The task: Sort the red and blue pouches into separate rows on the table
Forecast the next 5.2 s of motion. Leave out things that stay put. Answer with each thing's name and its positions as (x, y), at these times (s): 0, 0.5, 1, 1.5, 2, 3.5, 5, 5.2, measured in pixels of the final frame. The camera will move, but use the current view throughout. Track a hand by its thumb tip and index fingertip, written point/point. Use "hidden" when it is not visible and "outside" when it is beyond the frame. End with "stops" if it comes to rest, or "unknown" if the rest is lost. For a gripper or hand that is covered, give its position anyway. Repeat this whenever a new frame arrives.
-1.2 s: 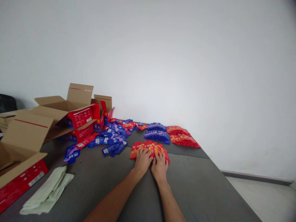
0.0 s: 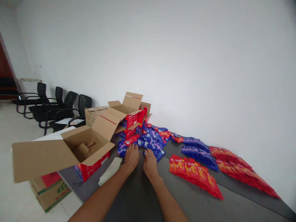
row of red pouches: (194, 173) (194, 173) (194, 173) (194, 173) (194, 173) (198, 173) (196, 173) (200, 173)
red pouch: (130, 141) (132, 140) (138, 144) (166, 156) (178, 175) (187, 170) hidden hidden
left hand: (138, 151)/(138, 145) (130, 146)/(131, 142) (136, 151)/(137, 148) (165, 165)/(165, 163) (180, 164)/(178, 169) (184, 171)/(187, 169) (196, 184)/(195, 171) (199, 185)/(198, 172)
right hand: (148, 158)/(145, 151) (146, 158)/(144, 150) (151, 164)/(149, 156) (171, 169)/(168, 168) (182, 185)/(182, 189) (204, 186)/(203, 177) (203, 187)/(205, 176) (208, 189)/(209, 178)

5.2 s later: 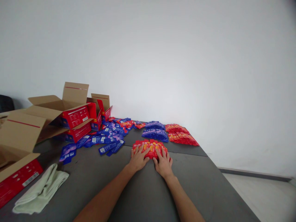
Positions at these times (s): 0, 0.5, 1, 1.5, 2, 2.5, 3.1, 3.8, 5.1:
row of red pouches: (151, 149) (162, 149) (177, 151) (190, 152) (194, 152) (194, 151) (195, 154) (191, 154) (191, 154)
blue pouch: (107, 149) (107, 149) (107, 149) (107, 149) (107, 149) (107, 149) (107, 149) (107, 149) (130, 153)
left hand: (149, 158)/(150, 149) (162, 159)/(161, 149) (177, 160)/(175, 150) (191, 161)/(189, 151) (197, 160)/(194, 151) (197, 161)/(193, 148) (179, 158)/(177, 146) (128, 155)/(127, 145) (132, 154)/(133, 154)
right hand: (156, 158)/(157, 150) (166, 159)/(168, 150) (180, 160)/(183, 151) (195, 160)/(196, 152) (199, 160)/(201, 152) (200, 160)/(202, 150) (183, 155)/(185, 145) (135, 155)/(137, 144) (140, 167)/(142, 156)

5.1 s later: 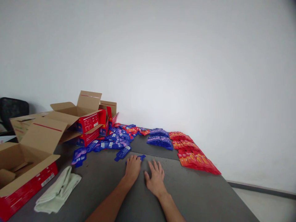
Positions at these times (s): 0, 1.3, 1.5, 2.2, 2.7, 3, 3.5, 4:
blue pouch: (137, 158) (146, 163) (148, 163) (153, 160) (158, 160) stops
blue pouch: (124, 152) (124, 152) (124, 152) (124, 152) (125, 152) (135, 157) (146, 164) (149, 159)
left hand: (139, 160)/(140, 160) (145, 161)/(143, 163) (145, 164)/(144, 158) (146, 169)/(148, 161) (131, 160)/(129, 155) (134, 163)/(136, 158) (141, 162)/(143, 164) (141, 158)/(139, 157)
right hand: (148, 173)/(149, 162) (148, 170)/(149, 166) (151, 169)/(153, 161) (151, 168)/(150, 162) (155, 168)/(155, 162) (156, 169)/(156, 163) (152, 168)/(150, 161) (153, 165)/(153, 168)

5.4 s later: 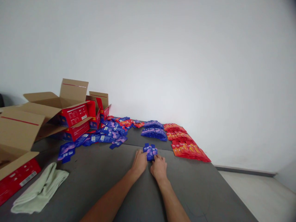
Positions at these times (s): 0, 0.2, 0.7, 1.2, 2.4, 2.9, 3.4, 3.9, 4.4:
blue pouch: (118, 142) (118, 142) (118, 142) (118, 142) (133, 159) (138, 153) (137, 150) (139, 151) (148, 152)
left hand: (145, 156)/(149, 154) (146, 159)/(151, 152) (148, 160)/(153, 155) (146, 158)/(150, 152) (126, 161)/(130, 160) (132, 155)/(130, 157) (135, 159)/(134, 153) (138, 157)/(135, 151) (146, 156)/(147, 153)
right hand: (155, 163)/(154, 157) (153, 163)/(152, 152) (155, 161)/(152, 154) (154, 161)/(153, 152) (137, 164)/(137, 154) (137, 158)/(141, 152) (136, 160)/(137, 160) (151, 158)/(151, 151) (153, 163)/(154, 153)

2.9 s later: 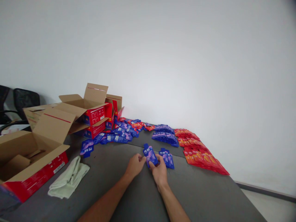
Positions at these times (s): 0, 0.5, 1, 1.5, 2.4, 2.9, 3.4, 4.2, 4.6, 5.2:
blue pouch: (150, 156) (150, 153) (151, 154) (160, 156) stops
bunch of loose blue pouches: (119, 136) (119, 136) (119, 136) (119, 136) (119, 136) (119, 136) (119, 136) (120, 134) (120, 142) (118, 158)
left hand: (145, 157)/(143, 160) (149, 162)/(148, 156) (151, 161)/(148, 154) (158, 161)/(160, 158) (158, 164)/(163, 158) (151, 162)/(154, 156) (127, 149)/(128, 144) (123, 136)/(120, 132) (123, 144)/(121, 138) (124, 162)/(123, 152)
right hand: (151, 162)/(154, 156) (150, 163)/(150, 163) (164, 163)/(163, 155) (166, 168)/(166, 158) (165, 168)/(165, 159) (158, 165)/(157, 156) (131, 150)/(132, 143) (125, 137)/(125, 131) (126, 144)/(126, 139) (127, 165)/(127, 152)

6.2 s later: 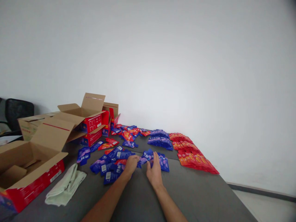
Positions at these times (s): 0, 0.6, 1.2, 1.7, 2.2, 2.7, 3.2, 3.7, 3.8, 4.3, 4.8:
blue pouch: (146, 158) (149, 160) (150, 162) (147, 168) (145, 164) (143, 165) (143, 167) (144, 165) (146, 163) (149, 159) (151, 159)
left hand: (140, 158)/(141, 161) (147, 161)/(146, 164) (146, 162)/(145, 165) (147, 161)/(146, 161) (143, 158)/(141, 162) (143, 158)/(143, 160) (142, 156)/(142, 158) (142, 157)/(141, 160) (145, 164)/(143, 164) (148, 159)/(148, 155) (151, 166)/(154, 158)
right hand: (150, 162)/(153, 153) (152, 163)/(152, 166) (153, 163)/(157, 168) (150, 164)/(153, 169) (150, 164)/(150, 171) (143, 171)/(144, 173) (141, 175)/(141, 177) (146, 167)/(145, 172) (148, 165)/(146, 170) (160, 167)/(159, 160) (159, 169)/(158, 162)

